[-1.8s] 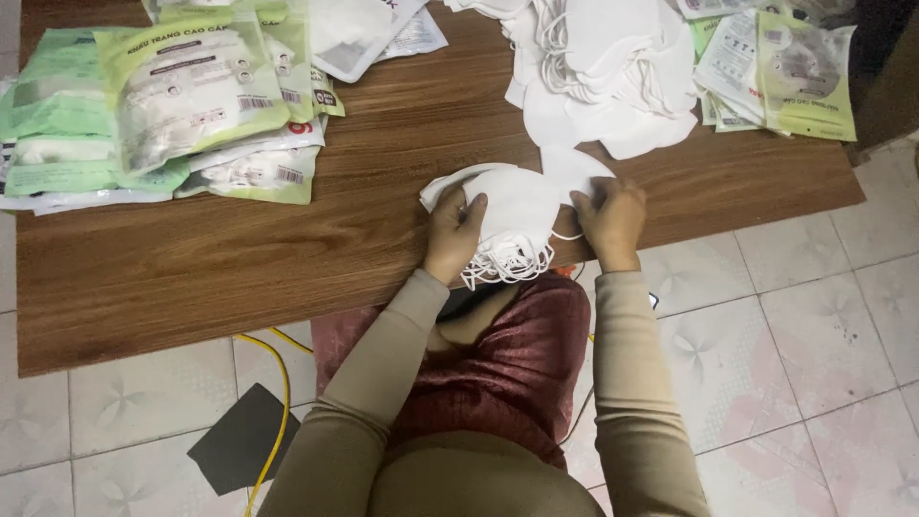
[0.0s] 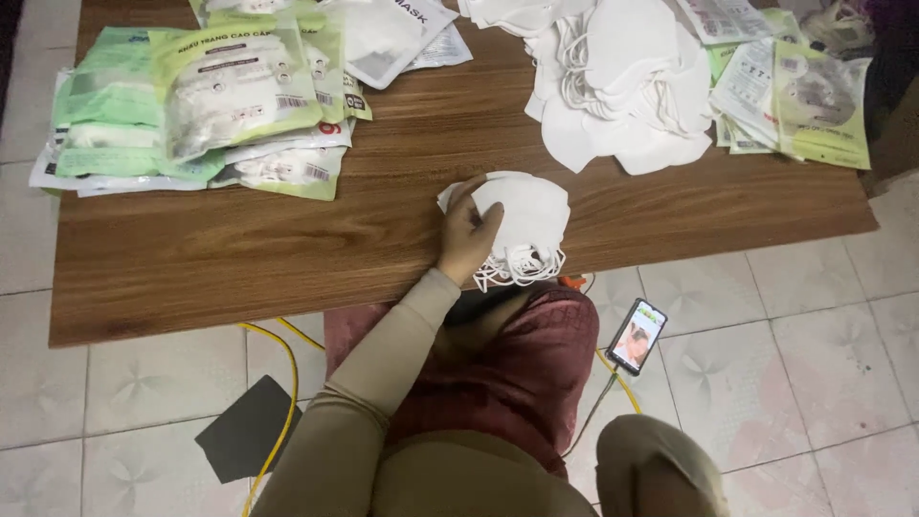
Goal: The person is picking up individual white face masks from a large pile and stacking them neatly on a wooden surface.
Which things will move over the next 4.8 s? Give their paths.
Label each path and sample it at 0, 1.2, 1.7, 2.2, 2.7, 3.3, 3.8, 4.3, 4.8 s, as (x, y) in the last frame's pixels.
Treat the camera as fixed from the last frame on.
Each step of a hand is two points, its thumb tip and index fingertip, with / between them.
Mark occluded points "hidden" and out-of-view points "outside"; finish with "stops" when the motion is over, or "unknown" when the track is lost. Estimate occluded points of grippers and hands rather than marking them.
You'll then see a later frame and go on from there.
stack of white face masks: (510, 218) (633, 178) (631, 188) stops
neat stack of white face masks: hidden (517, 205) (513, 209) (506, 220) (511, 224) (506, 230) (513, 225) stops
white face mask: hidden hidden (608, 167) (546, 201) (514, 219) hidden hidden hidden hidden
white face mask: hidden hidden hidden (644, 182) (638, 179) (563, 201) (526, 218) (524, 219) hidden
white face mask: hidden hidden hidden hidden hidden hidden (639, 187) (642, 185) (523, 214)
left hand: (500, 207)/(493, 189) (496, 207)/(495, 195) (491, 208)/(495, 186) (482, 198)/(498, 191) (489, 205)/(474, 167) (486, 206)/(490, 194) (482, 209)/(465, 167) (487, 214)/(492, 196) (487, 208)/(486, 200)
right hand: (756, 493)/(764, 478) (600, 178)/(653, 159) (624, 174)/(615, 176) (561, 210)/(563, 207) (590, 207)/(616, 186) (534, 238)/(537, 228) (595, 219)/(600, 208) (626, 213)/(628, 209) (500, 257)/(500, 248)

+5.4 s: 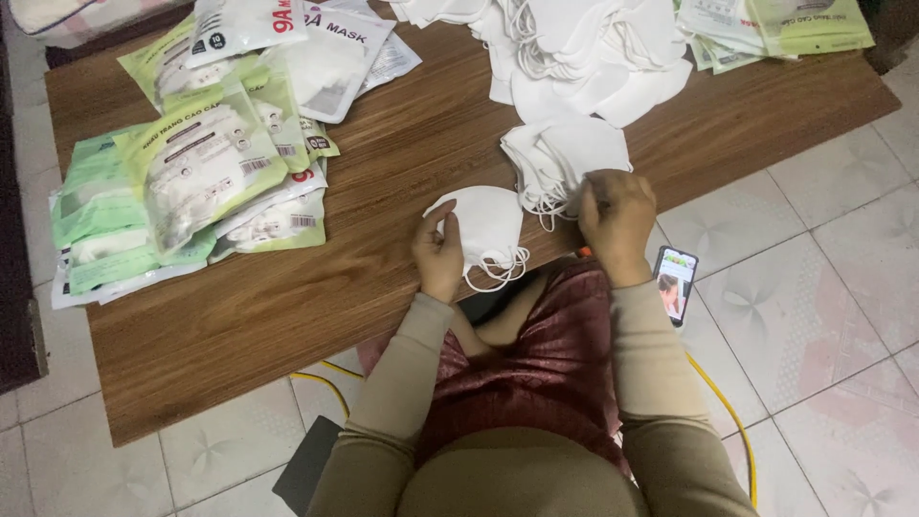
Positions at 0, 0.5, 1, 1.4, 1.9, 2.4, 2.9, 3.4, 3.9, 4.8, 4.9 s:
white face mask: (589, 149) (488, 205) (485, 216) hidden hidden hidden hidden hidden hidden hidden hidden
white face mask: hidden (587, 148) (587, 147) (540, 166) (478, 210) (483, 213) hidden hidden hidden hidden hidden
white face mask: hidden hidden hidden hidden (585, 151) (590, 148) (498, 193) (478, 211) (479, 211) hidden hidden
white face mask: hidden hidden hidden hidden hidden hidden hidden (578, 145) (567, 152) (478, 212) (479, 212)
left hand: (453, 216)/(455, 201) (459, 212)/(448, 200) (459, 220)/(459, 205) (459, 218)/(459, 206) (457, 222)/(416, 193) (461, 221)/(461, 207) (459, 216)/(458, 209) (459, 218)/(428, 192) (461, 220)/(464, 208) (461, 220)/(460, 204) (460, 223)/(464, 213)
right hand: (587, 188)/(588, 179) (475, 250)/(481, 254) (582, 189)/(589, 173) (534, 212)/(535, 204) (486, 256)/(482, 242) (599, 182)/(597, 176) (501, 241)/(503, 226) (569, 194)/(580, 166) (569, 194)/(573, 181) (580, 196)/(585, 179) (588, 187)/(587, 178)

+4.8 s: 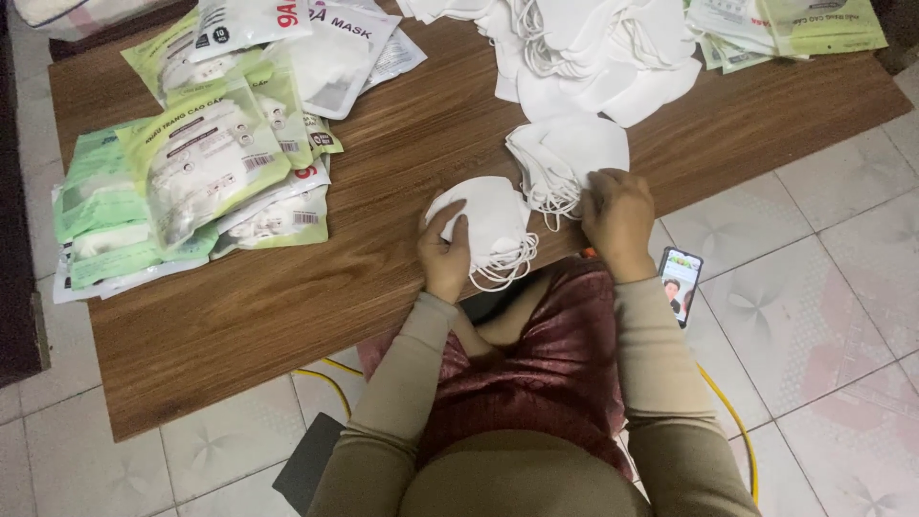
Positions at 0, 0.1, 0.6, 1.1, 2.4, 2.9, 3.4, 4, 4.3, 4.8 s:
white face mask: (586, 146) (588, 147) (491, 199) (485, 210) hidden hidden hidden hidden hidden hidden
white face mask: hidden hidden hidden hidden (562, 144) (520, 181) (485, 211) (483, 208) hidden hidden
white face mask: hidden hidden hidden hidden hidden hidden hidden (605, 141) (490, 203) (488, 209)
left hand: (467, 218)/(466, 202) (466, 221)/(470, 211) (458, 215)/(465, 211) (462, 219)/(429, 185) (465, 219)/(444, 189) (462, 217)/(467, 211) (456, 218)/(448, 203) (461, 219)/(428, 194) (458, 217)/(463, 209) (454, 217)/(459, 211)
right hand: (587, 195)/(592, 178) (596, 186)/(594, 176) (494, 251)/(497, 242) (555, 192)/(559, 171) (563, 187)/(564, 175) (530, 218)/(529, 205) (532, 188)/(541, 168) (582, 171)/(585, 158) (500, 219)/(503, 204) (545, 197)/(548, 181)

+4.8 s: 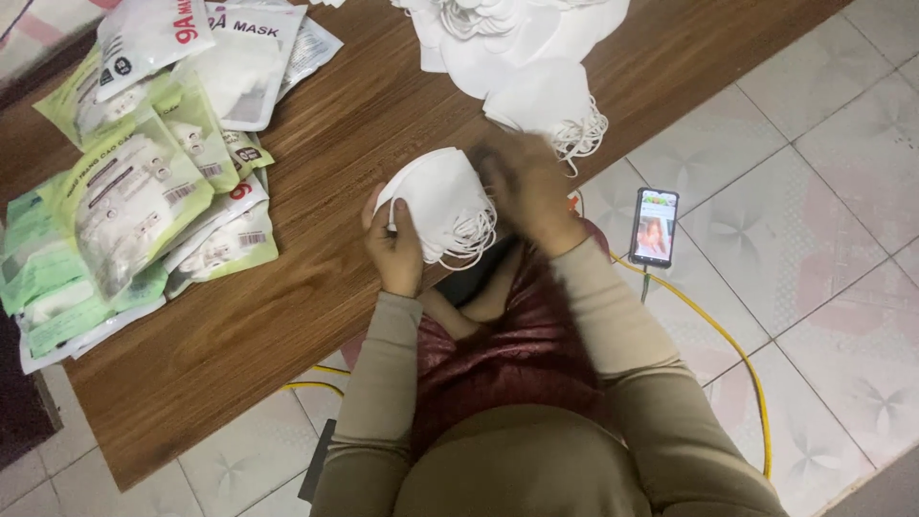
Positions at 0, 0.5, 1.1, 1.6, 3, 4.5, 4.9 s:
white face mask: (540, 93) (538, 93) (439, 183) (440, 182) hidden hidden hidden
white face mask: hidden hidden (539, 97) (538, 91) (444, 182) hidden hidden
white face mask: hidden hidden hidden hidden (532, 100) (433, 181) (439, 184)
right hand: (486, 163)/(487, 144) (539, 133)/(540, 123) (438, 237)/(439, 229) (538, 148)/(539, 128) (521, 147)/(526, 117) (471, 190)/(461, 160) (519, 150)/(527, 131)

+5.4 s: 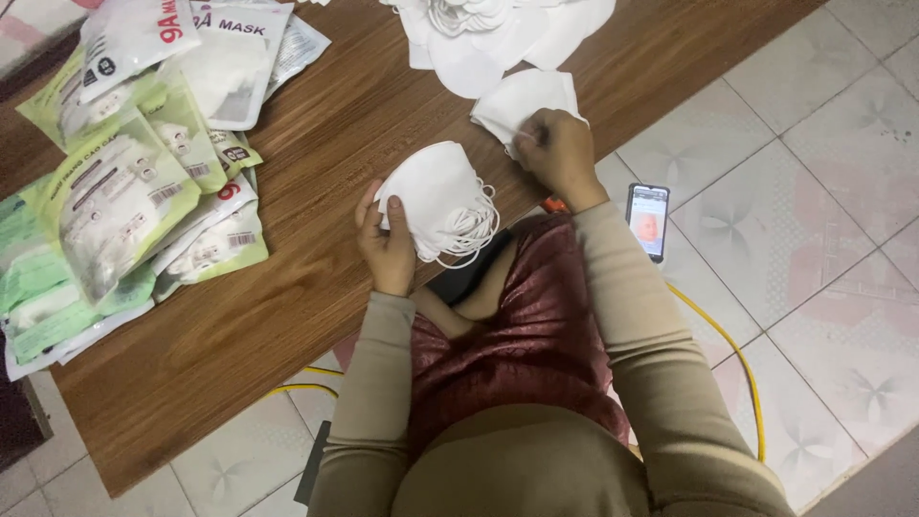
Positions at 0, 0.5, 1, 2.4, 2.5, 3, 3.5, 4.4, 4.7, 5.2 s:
neat stack of white face masks: (438, 195) (430, 197) (435, 195) (445, 187) (445, 187) (445, 187) (445, 187) (439, 128) (431, 126) (431, 126)
white face mask: (524, 101) (431, 173) (424, 179) hidden hidden hidden hidden hidden hidden hidden
white face mask: hidden (523, 156) (510, 155) (375, 227) (380, 228) (374, 227) (364, 242) (355, 231) (387, 221) (391, 216)
white face mask: hidden hidden hidden (519, 112) (521, 109) (515, 108) (380, 221) (359, 221) (390, 210) (392, 207)
white face mask: hidden hidden hidden hidden hidden hidden hidden hidden (470, 126) (446, 140)
left hand: (395, 199)/(400, 195) (392, 200)/(397, 189) (398, 199)/(395, 188) (349, 235)/(353, 223) (352, 239)/(354, 231) (350, 236)/(352, 226) (356, 237)/(358, 222) (340, 242)/(342, 225) (376, 223)/(371, 207) (377, 219)/(363, 198)
right hand: (521, 139)/(525, 135) (442, 207)/(449, 196) (515, 169)/(540, 134) (521, 139)/(532, 117) (528, 142)/(533, 123) (539, 117)/(539, 106) (395, 238)/(384, 224) (484, 113)/(503, 79) (489, 134)/(509, 103) (479, 123)/(491, 105)

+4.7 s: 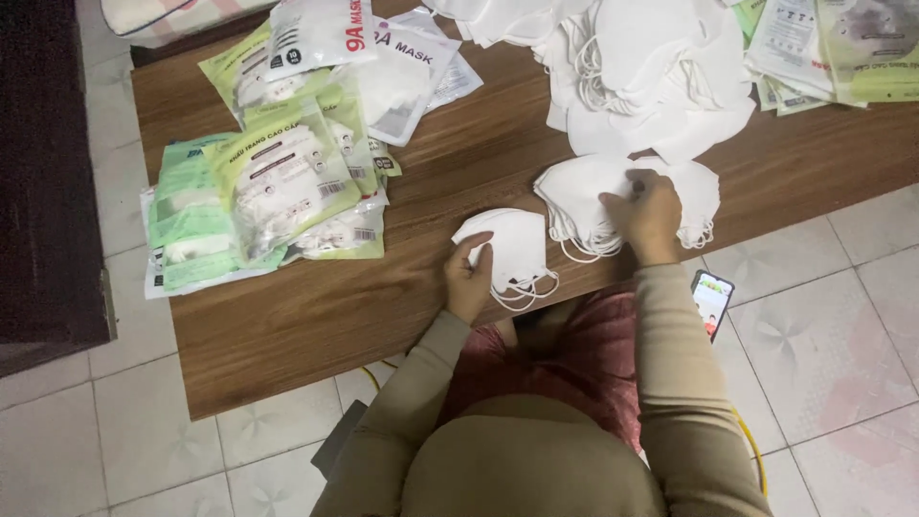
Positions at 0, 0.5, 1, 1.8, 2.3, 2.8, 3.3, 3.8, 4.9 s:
white face mask: (589, 187) (581, 200) (516, 233) (510, 237) (509, 237) hidden hidden hidden hidden
white face mask: hidden hidden (595, 185) (593, 185) (593, 183) (509, 237) (511, 240) hidden hidden
white face mask: hidden hidden hidden hidden hidden (592, 185) (588, 188) (532, 231) (510, 237)
left hand: (489, 247)/(491, 233) (492, 244)/(488, 224) (482, 238)/(476, 219) (487, 243)/(490, 227) (486, 241)/(489, 228) (489, 242)/(468, 216) (492, 245)/(495, 234) (485, 242)/(476, 218) (491, 244)/(497, 236)
right hand: (605, 199)/(630, 178) (616, 196)/(631, 185) (550, 233)/(562, 228) (619, 200)/(663, 159) (634, 183)/(638, 187) (542, 242)/(549, 236) (622, 199)/(641, 178) (562, 225)/(569, 220) (611, 193)/(638, 160)

